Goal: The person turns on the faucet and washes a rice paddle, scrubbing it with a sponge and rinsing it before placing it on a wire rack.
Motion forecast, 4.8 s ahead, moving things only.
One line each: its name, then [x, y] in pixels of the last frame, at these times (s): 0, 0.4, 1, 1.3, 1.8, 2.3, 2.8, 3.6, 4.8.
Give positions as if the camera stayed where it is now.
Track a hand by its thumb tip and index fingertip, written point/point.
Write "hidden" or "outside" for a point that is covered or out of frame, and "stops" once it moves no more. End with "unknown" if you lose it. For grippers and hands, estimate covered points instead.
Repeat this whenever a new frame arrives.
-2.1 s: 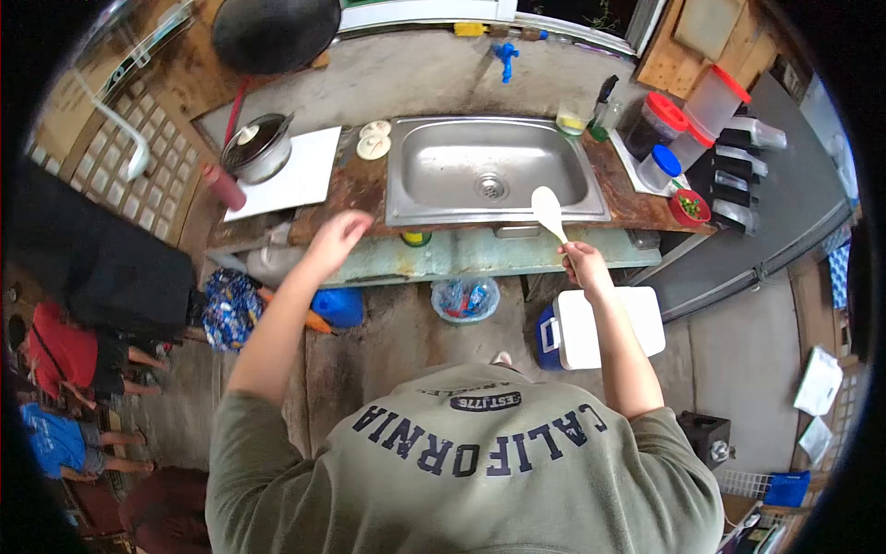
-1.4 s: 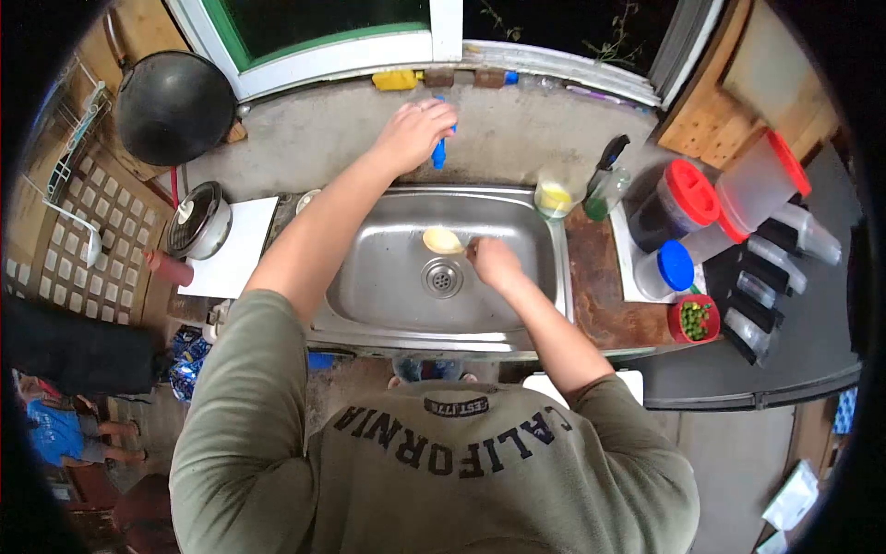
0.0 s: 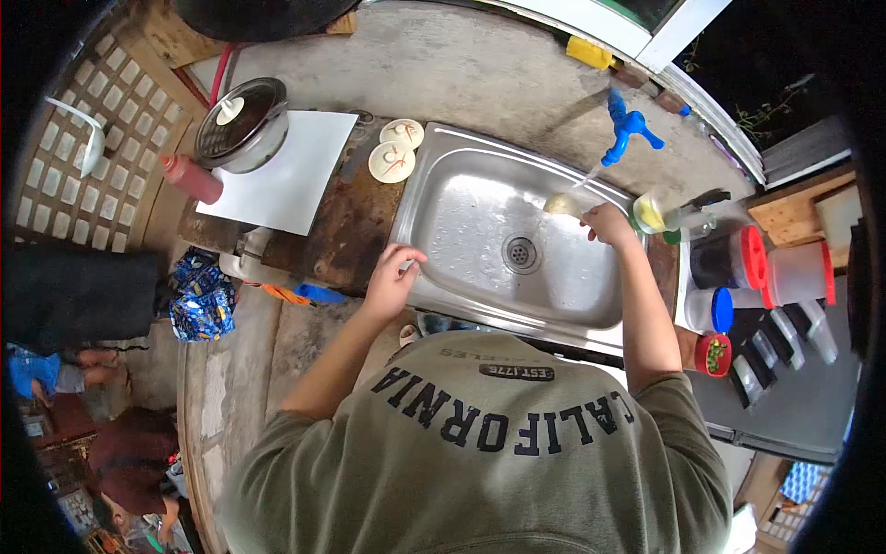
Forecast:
white rice paddle: [563, 206] [539, 211] [492, 250] [469, 261] [461, 241] [448, 234] [451, 229] [457, 200] [456, 225]
left hand: [419, 265]/[424, 261] [546, 216]/[548, 228] [501, 249]/[503, 254] [473, 255]/[478, 259] [460, 235]/[467, 239] [448, 231]/[453, 233] [450, 226]/[456, 228] [453, 200]/[461, 202] [453, 224]/[460, 226]
right hand: [585, 217]/[584, 227] [548, 225]/[543, 230] [568, 164]/[545, 178] [559, 153]/[528, 169] [544, 159]/[523, 166] [556, 170]/[538, 176] [580, 163]/[563, 168] [513, 195]/[497, 190] [589, 178]/[582, 179]

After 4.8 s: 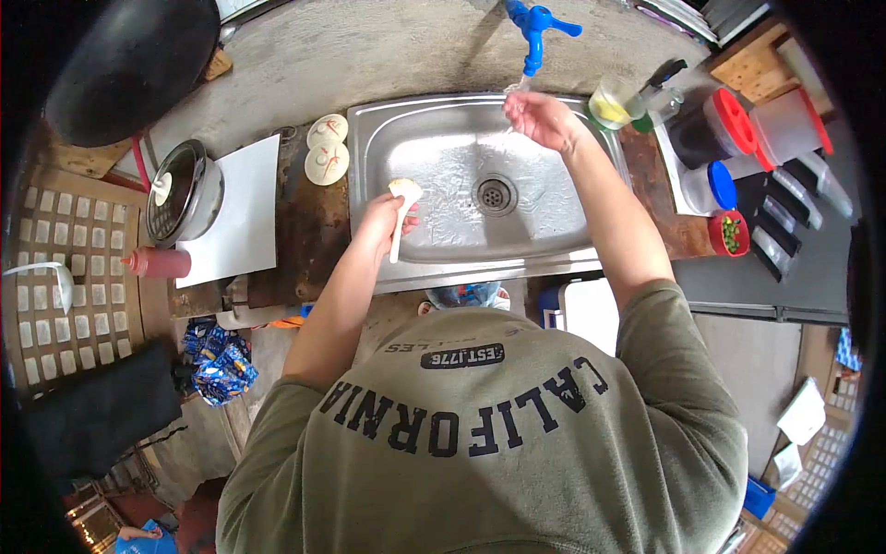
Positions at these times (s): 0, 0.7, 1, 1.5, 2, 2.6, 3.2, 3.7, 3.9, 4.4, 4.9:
white rice paddle: [406, 197] [428, 191] [431, 193] [446, 189] [457, 191] [507, 152] [508, 153] [510, 149] [512, 149] [521, 139] [519, 132]
left hand: [402, 198]/[410, 196] [423, 191]/[432, 192] [427, 193]/[435, 192] [441, 194]/[446, 194] [453, 201]/[456, 199] [504, 143]/[514, 150] [504, 128]/[517, 134] [524, 128]/[521, 137] [515, 124]/[519, 134] [535, 137]/[526, 131] [520, 134]/[524, 133]
right hand: [519, 95]/[511, 99] [518, 85]/[505, 91] [563, 183]/[564, 182] [517, 99]/[497, 106] [492, 124]/[484, 131] [513, 157]/[517, 169] [540, 147]/[545, 148] [578, 31]/[581, 36] [578, 32]/[582, 41] [523, 160]/[518, 158] [525, 155]/[519, 162]

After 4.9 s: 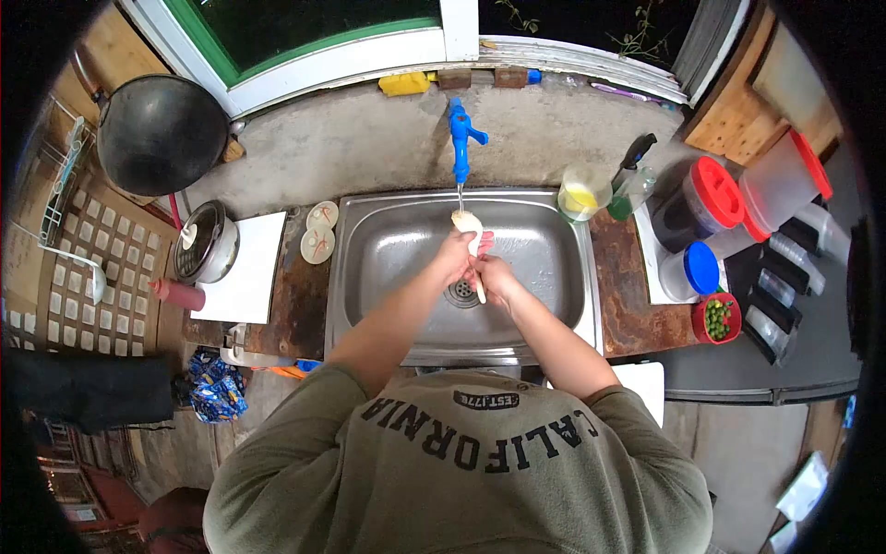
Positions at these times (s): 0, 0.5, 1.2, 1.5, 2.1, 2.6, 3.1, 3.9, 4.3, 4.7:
left hand: [472, 233]/[479, 231] [456, 228]/[480, 236] [465, 219]/[480, 232] [463, 217]/[480, 226] [468, 224]/[463, 223] [475, 235]/[477, 228] [466, 238]/[473, 233] [473, 238]/[470, 228] [468, 230]/[470, 227] [467, 216]/[475, 223]
right hand: [470, 254]/[465, 261] [471, 267]/[469, 277] [486, 273]/[487, 280] [487, 267]/[489, 274] [483, 264]/[486, 271] [482, 259]/[480, 269] [473, 261]/[472, 267] [477, 254]/[467, 259] [477, 258]/[468, 256] [495, 247]/[497, 259]

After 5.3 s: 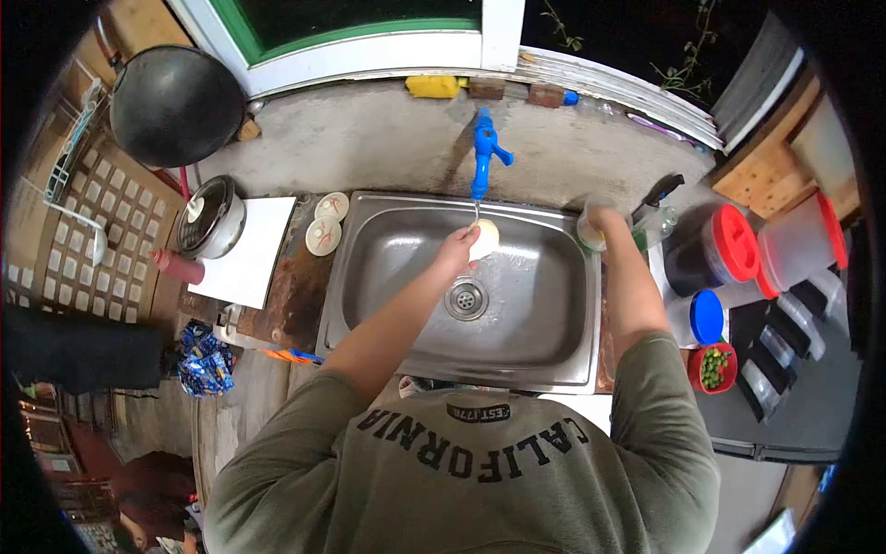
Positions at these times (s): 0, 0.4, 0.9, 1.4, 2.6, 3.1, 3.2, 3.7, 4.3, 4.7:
white rice paddle: [483, 241] [478, 246] [473, 275] [462, 280] [458, 297] [469, 303] [477, 290] [479, 293] [478, 296] [473, 301]
yellow and green sponge: [594, 227] [594, 226] [476, 273] [468, 270] [467, 279] [474, 290] [486, 269] [486, 274] [505, 273] [485, 276]
left hand: [479, 227]/[485, 235] [480, 248]/[484, 248] [477, 278]/[481, 283] [461, 293]/[462, 294] [465, 287]/[469, 296] [465, 294]/[470, 307] [469, 293]/[473, 307] [471, 308]/[472, 313] [466, 311]/[466, 310] [459, 314]/[461, 314]
right hand: [588, 215]/[589, 213] [593, 213]/[597, 205] [479, 281]/[484, 268] [470, 277]/[472, 266] [467, 286]/[468, 273] [471, 295]/[473, 283] [483, 279]/[484, 270] [481, 285]/[480, 275] [504, 271]/[505, 261] [482, 286]/[482, 275]

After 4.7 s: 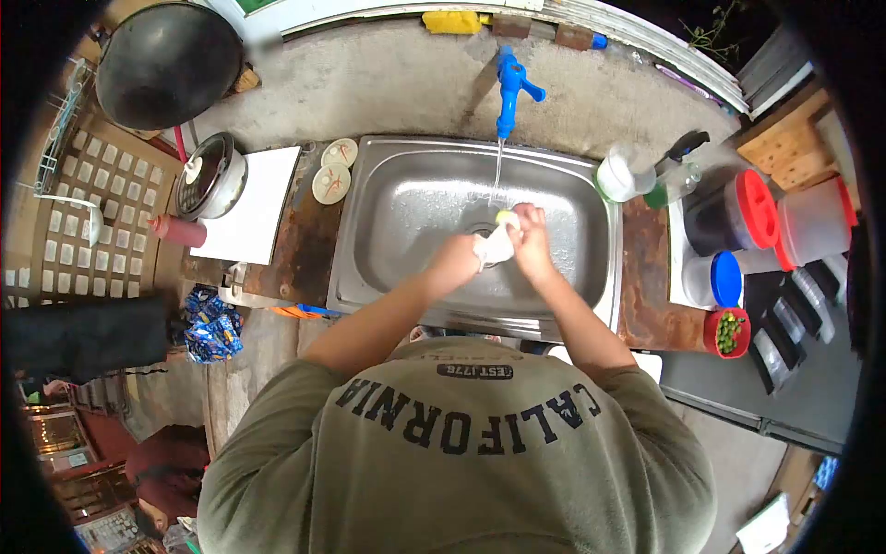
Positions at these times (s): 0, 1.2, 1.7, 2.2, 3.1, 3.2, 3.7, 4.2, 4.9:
white rice paddle: [496, 247] [482, 246] [472, 247] [472, 249] [475, 239] [479, 240] [471, 230] [474, 227] [491, 231]
yellow and green sponge: [507, 220] [495, 228] [491, 246] [497, 250] [512, 226] [500, 225] [494, 237] [504, 219] [522, 232]
left hand: [481, 260]/[482, 260] [466, 253]/[470, 249] [459, 255]/[466, 251] [457, 255]/[464, 252] [458, 252]/[465, 252] [463, 250]/[471, 249] [467, 243]/[472, 245] [464, 240]/[469, 240] [476, 245]/[485, 242]
right hand: [505, 231]/[504, 220] [497, 234]/[499, 221] [486, 241]/[483, 227] [488, 249]/[488, 231] [506, 215]/[517, 208] [492, 221]/[499, 211] [486, 231]/[488, 223] [492, 206]/[498, 197] [530, 205]/[517, 207]

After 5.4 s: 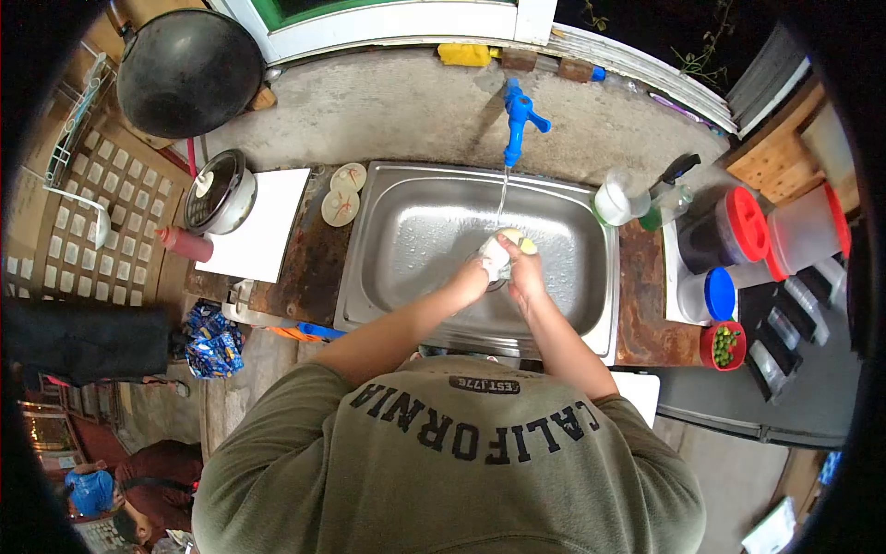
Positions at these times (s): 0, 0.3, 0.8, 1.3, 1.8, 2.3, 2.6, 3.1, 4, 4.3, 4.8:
white rice paddle: [494, 255] [506, 252] [472, 242] [440, 243] [417, 281] [456, 254] [481, 254] [497, 259] [513, 250] [513, 249] [520, 252]
yellow and green sponge: [519, 242] [532, 243] [487, 257] [466, 246] [438, 260] [478, 249] [528, 250] [506, 253] [524, 237] [527, 230] [536, 232]
left hand: [493, 263]/[503, 259] [485, 281]/[486, 286] [482, 258]/[489, 261] [443, 255]/[447, 260] [433, 282]/[434, 279] [448, 270]/[454, 271] [468, 255]/[470, 268] [504, 264]/[506, 259] [507, 264]/[504, 255] [507, 258]/[506, 250] [509, 254]/[515, 258]
right hand: [505, 237]/[502, 236] [518, 233]/[516, 232] [478, 271]/[494, 256] [461, 253]/[469, 238] [436, 263]/[442, 255] [487, 253]/[490, 242] [526, 248]/[530, 245] [506, 258]/[508, 240] [521, 247]/[523, 234] [525, 240]/[528, 230] [530, 244]/[532, 234]

